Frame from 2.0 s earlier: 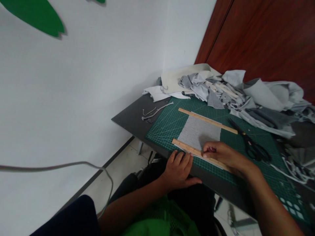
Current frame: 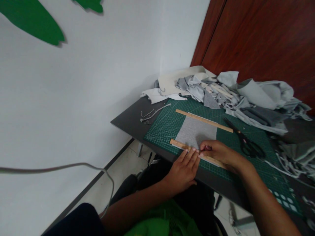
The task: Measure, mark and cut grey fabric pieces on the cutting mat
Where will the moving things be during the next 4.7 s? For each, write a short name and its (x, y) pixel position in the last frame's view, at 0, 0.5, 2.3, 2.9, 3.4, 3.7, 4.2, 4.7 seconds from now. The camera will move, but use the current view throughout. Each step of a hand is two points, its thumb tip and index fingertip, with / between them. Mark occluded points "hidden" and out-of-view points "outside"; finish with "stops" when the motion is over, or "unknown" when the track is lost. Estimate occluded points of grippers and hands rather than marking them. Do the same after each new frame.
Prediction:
small pink tailor's chalk: (200, 152) (199, 152) (160, 147) (181, 136) (179, 138) stops
left hand: (199, 182)/(200, 157) (196, 166)/(197, 154) (190, 156)/(189, 150) (196, 167)/(197, 155) stops
right hand: (198, 154)/(202, 155) (198, 153)/(201, 154) (159, 150)/(153, 151) (181, 137)/(179, 141) (179, 138)/(177, 142) (180, 139)/(178, 144) (182, 140)/(178, 144) (183, 141)/(177, 144)

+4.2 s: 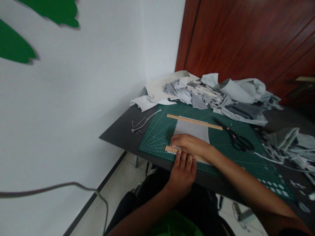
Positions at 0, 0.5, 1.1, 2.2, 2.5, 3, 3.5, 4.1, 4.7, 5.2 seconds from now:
small pink tailor's chalk: (173, 146) (173, 146) (173, 146) (173, 145) (173, 145) (173, 144) (173, 144) (173, 145) (173, 145) (164, 154)
left hand: (195, 172)/(194, 159) (195, 172)/(195, 159) (195, 171)/(195, 159) (195, 171)/(194, 159) (195, 171)/(194, 159) (194, 172)/(194, 159) (195, 172)/(194, 159) (194, 172)/(194, 159) (194, 171)/(194, 159) (190, 169)/(188, 163)
right hand: (177, 145)/(174, 151) (178, 146)/(173, 151) (177, 145)/(173, 151) (178, 146)/(173, 151) (178, 145)/(173, 150) (179, 144)/(174, 149) (179, 144)/(173, 149) (178, 145)/(173, 150) (176, 144)/(173, 149) (166, 155)/(160, 159)

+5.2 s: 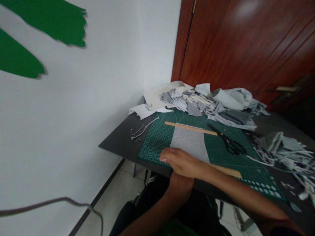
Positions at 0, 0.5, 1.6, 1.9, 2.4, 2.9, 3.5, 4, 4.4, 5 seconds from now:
small pink tailor's chalk: (164, 161) hidden (205, 146) (207, 140) (210, 136) (211, 141) (210, 155) stops
left hand: (189, 175)/(187, 169) (191, 174)/(190, 164) (189, 180)/(192, 161) stops
right hand: (165, 161)/(159, 165) (172, 179)/(164, 178) (205, 145)/(203, 148) (206, 135)/(206, 141) (209, 133)/(210, 137) (211, 137)/(210, 141) (209, 159)/(211, 159) stops

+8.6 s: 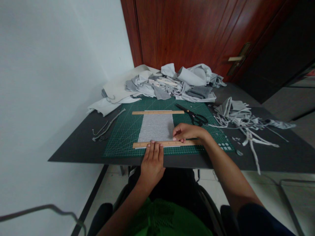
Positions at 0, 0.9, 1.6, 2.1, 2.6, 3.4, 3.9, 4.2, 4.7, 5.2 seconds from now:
small pink tailor's chalk: (174, 138) (173, 138) (173, 138) (174, 134) (170, 133) (172, 143) stops
right hand: (173, 142)/(176, 140) (173, 142)/(176, 141) (172, 142)/(176, 140) (172, 137)/(176, 136) (168, 135)/(170, 135) (172, 147)/(172, 148) (171, 146)/(172, 147) stops

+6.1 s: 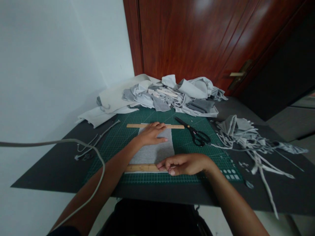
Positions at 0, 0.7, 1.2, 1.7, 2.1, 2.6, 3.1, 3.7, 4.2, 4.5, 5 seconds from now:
small pink tailor's chalk: (170, 170) (182, 131) (191, 125) (187, 122) (178, 120) (171, 123) stops
right hand: (170, 176)/(173, 175) (182, 131)/(182, 133) (189, 118)/(191, 123) (183, 120)/(187, 120) (177, 123)/(178, 122) (171, 124)/(171, 123) (171, 124)/(170, 124) (171, 123)/(171, 124) stops

